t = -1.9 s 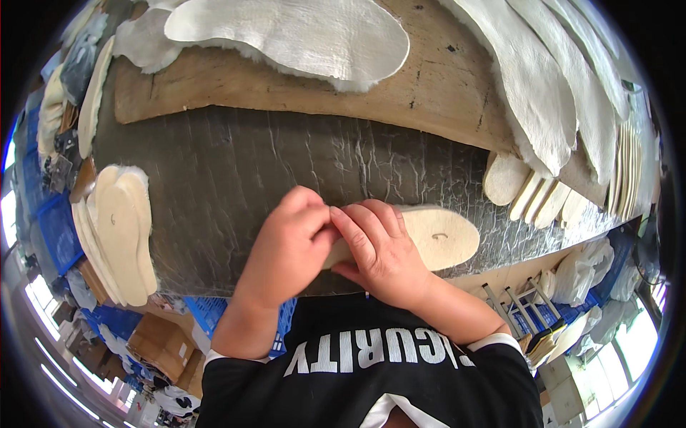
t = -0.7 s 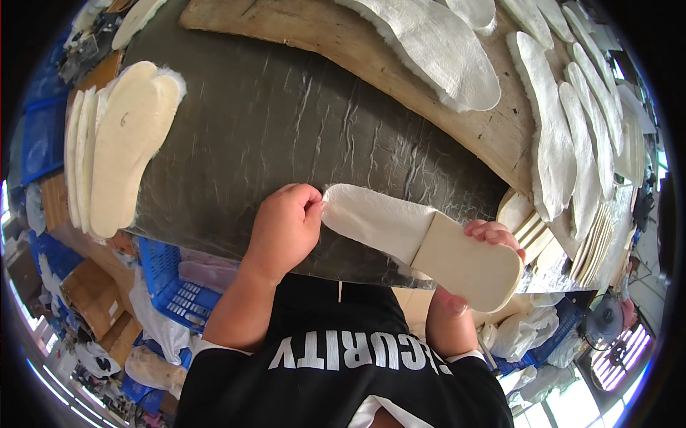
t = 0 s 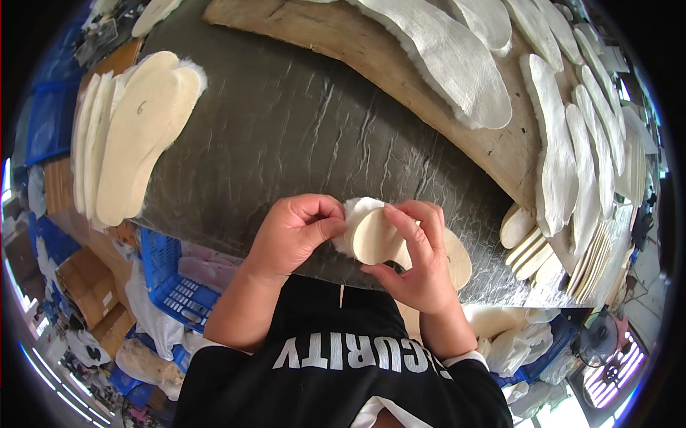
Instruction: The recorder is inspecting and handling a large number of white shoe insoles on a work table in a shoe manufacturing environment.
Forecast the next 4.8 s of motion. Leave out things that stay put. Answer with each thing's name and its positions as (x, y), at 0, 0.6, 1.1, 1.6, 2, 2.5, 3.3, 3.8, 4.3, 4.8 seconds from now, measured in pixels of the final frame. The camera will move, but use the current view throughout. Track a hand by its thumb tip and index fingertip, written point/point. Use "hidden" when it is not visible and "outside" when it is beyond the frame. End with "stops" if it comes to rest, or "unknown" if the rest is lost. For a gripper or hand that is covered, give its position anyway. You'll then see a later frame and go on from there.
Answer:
left hand: (343, 225)/(342, 227) (352, 224)/(349, 230) (355, 228)/(348, 234) (351, 215)/(350, 225) (346, 220)/(340, 224) (352, 227)/(348, 229) (353, 221)/(350, 223) (356, 221)/(354, 222) (364, 236)/(360, 213) (354, 234)/(351, 200)
right hand: (365, 269)/(384, 208) (364, 270)/(386, 205) (366, 267)/(387, 206) (374, 258)/(395, 215) (381, 261)/(403, 219) (379, 264)/(393, 208) (380, 266)/(398, 208) (377, 266)/(397, 203) (356, 264)/(399, 207) (383, 239)/(390, 201)

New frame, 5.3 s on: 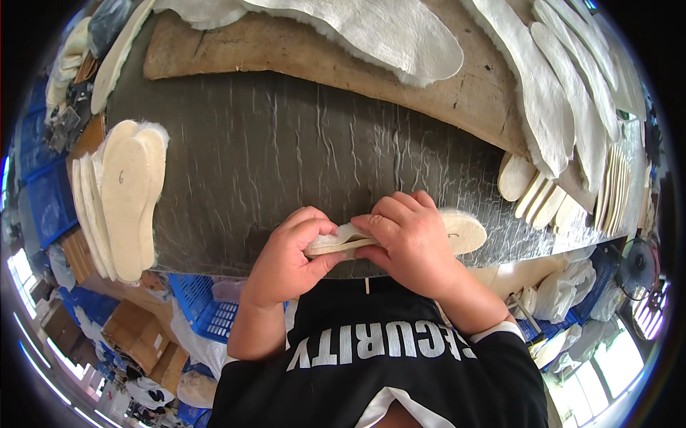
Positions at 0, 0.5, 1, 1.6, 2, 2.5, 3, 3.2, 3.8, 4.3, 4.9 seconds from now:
fleece-backed cream insole: (359, 239) (365, 249) (388, 261) (438, 285) (461, 297) (477, 308) (477, 347) (478, 353) (486, 340) (498, 335) (486, 363)
left hand: (343, 260)/(334, 232) (354, 265)/(349, 243) (361, 279)/(363, 256) (397, 306)/(404, 297) (429, 320)/(438, 306) (459, 325)/(459, 267) (460, 351)/(475, 340) (469, 364)/(480, 350) (486, 339)/(484, 307) (486, 346)/(516, 332) (459, 361)/(489, 349)
right hand: (365, 257)/(357, 225) (370, 268)/(367, 239) (399, 274)/(402, 250) (444, 298)/(459, 285) (462, 313)/(478, 296) (479, 303)/(472, 284) (476, 365)/(492, 348) (476, 359)/(493, 355) (496, 329)/(492, 301) (479, 281)/(460, 288) (455, 337)/(439, 346)

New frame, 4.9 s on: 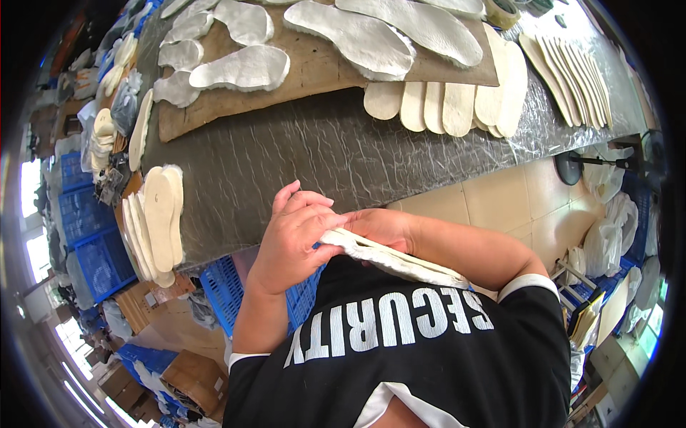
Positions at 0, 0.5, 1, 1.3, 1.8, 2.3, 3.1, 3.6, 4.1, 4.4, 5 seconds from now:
fleece-backed cream insole: (391, 258) (354, 251) (349, 249) (348, 229) (353, 215) (349, 191) (341, 170) (330, 166) (140, 215) (145, 207) (145, 207)
left hand: (338, 248)/(346, 221) (333, 259)/(329, 243) (326, 259)/(332, 245) (312, 250)/(316, 236) (347, 227)/(348, 215) (345, 211)/(346, 196) (353, 202)/(352, 185) (320, 198)/(291, 158) (141, 245)/(113, 243) (188, 142)/(177, 124) (227, 89)/(231, 62)
right hand: (331, 228)/(319, 239) (363, 276)/(361, 247) (357, 260)/(366, 245) (378, 235)/(378, 221) (380, 224)/(376, 211) (407, 198)/(398, 186) (401, 190)/(404, 154) (337, 194)/(329, 144) (129, 422)/(89, 374) (161, 408)/(67, 380) (134, 374)/(50, 335)

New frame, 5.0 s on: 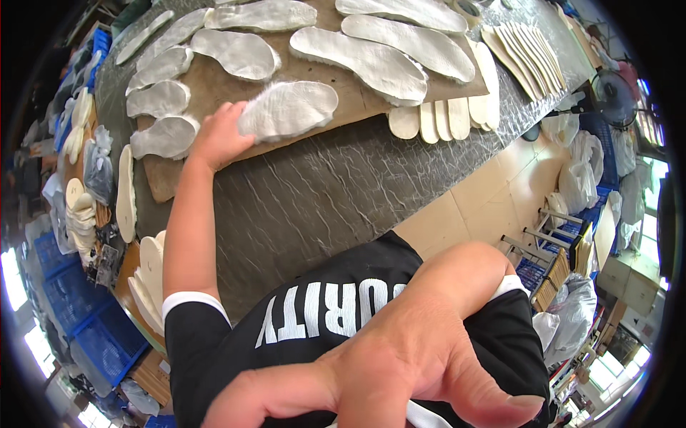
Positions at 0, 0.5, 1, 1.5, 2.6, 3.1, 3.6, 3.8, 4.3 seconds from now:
white fleece insole liner: (277, 113) (310, 231) (366, 212) (555, 187) (555, 187) (555, 187) (488, 134) (488, 138) (491, 147)
cream felt insole marked 6: hidden hidden hidden (509, 94) (499, 110) (376, 200) (356, 201) stops
left hand: (247, 136)/(243, 106) (294, 229)/(301, 212) (288, 226)/(290, 213) (435, 165)/(440, 150) (541, 134)/(509, 121) (383, 243)/(352, 216) (352, 236)/(338, 209) stops
right hand: (503, 395)/outside (351, 187)/(357, 171) (390, 178)/(390, 178) (486, 141)/(496, 132) (500, 208)/(509, 186) (413, 199)/(402, 180) (409, 197)/(399, 175) (409, 196)/(399, 179) (412, 195)/(396, 181)

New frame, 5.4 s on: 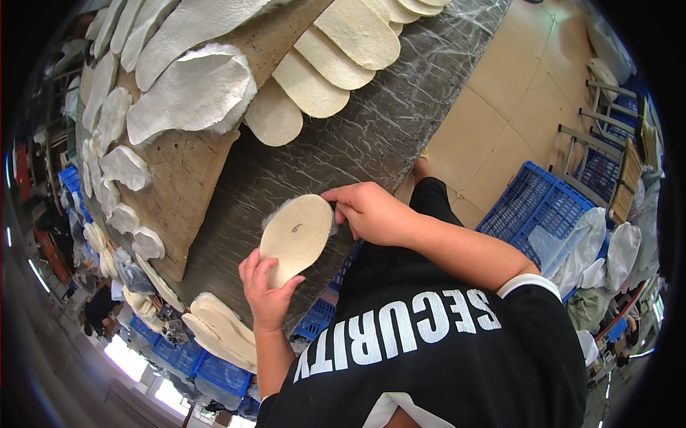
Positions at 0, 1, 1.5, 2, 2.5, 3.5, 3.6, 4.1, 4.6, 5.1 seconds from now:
cream felt insole marked 6: (294, 238) (294, 234) (296, 232) (296, 231) (280, 249) (268, 254) (273, 252) (275, 249) (281, 244) (283, 243)
left hand: (303, 280)/(273, 263) (306, 277)/(275, 260) (306, 278)/(278, 260) (306, 276)/(278, 258) (299, 281)/(270, 264) (286, 289)/(256, 261) (287, 288)/(259, 259) (294, 281)/(265, 251) (295, 274)/(270, 245) (303, 277)/(271, 248)

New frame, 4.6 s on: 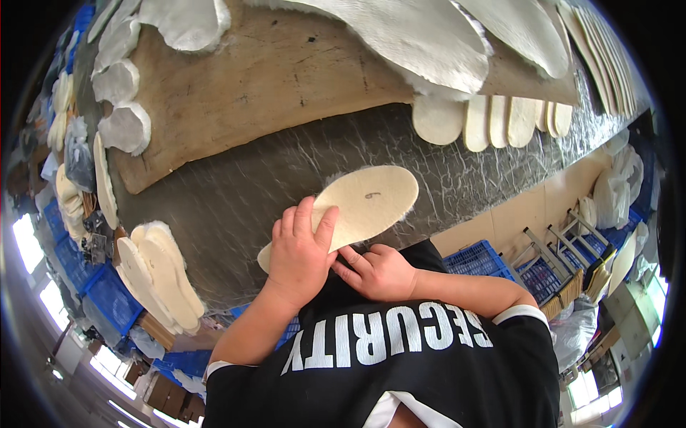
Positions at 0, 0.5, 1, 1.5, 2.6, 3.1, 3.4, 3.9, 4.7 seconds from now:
white fleece insole liner: (330, 181) (330, 181) (333, 193) (320, 215) (351, 212) (333, 220) (303, 238) (289, 232) (270, 229)
cream felt insole marked 6: (343, 214) (352, 215) (329, 232) (324, 228) (353, 235) (350, 227) (354, 229) (335, 234) (302, 244)
left hand: (332, 251)/(333, 209) (345, 260)/(343, 214) (320, 277)/(296, 233) (277, 261)/(271, 249) (326, 210)/(324, 210) (326, 215)/(334, 204) (291, 221)/(306, 210) (270, 251)/(277, 247) (268, 244)/(276, 247)
right hand: (355, 276)/(336, 263) (377, 282)/(366, 267) (367, 246)/(343, 199) (361, 259)/(337, 208) (325, 291)/(301, 297) (321, 278)/(294, 283) (323, 270)/(293, 264) (316, 268)/(277, 246) (314, 261)/(282, 226)

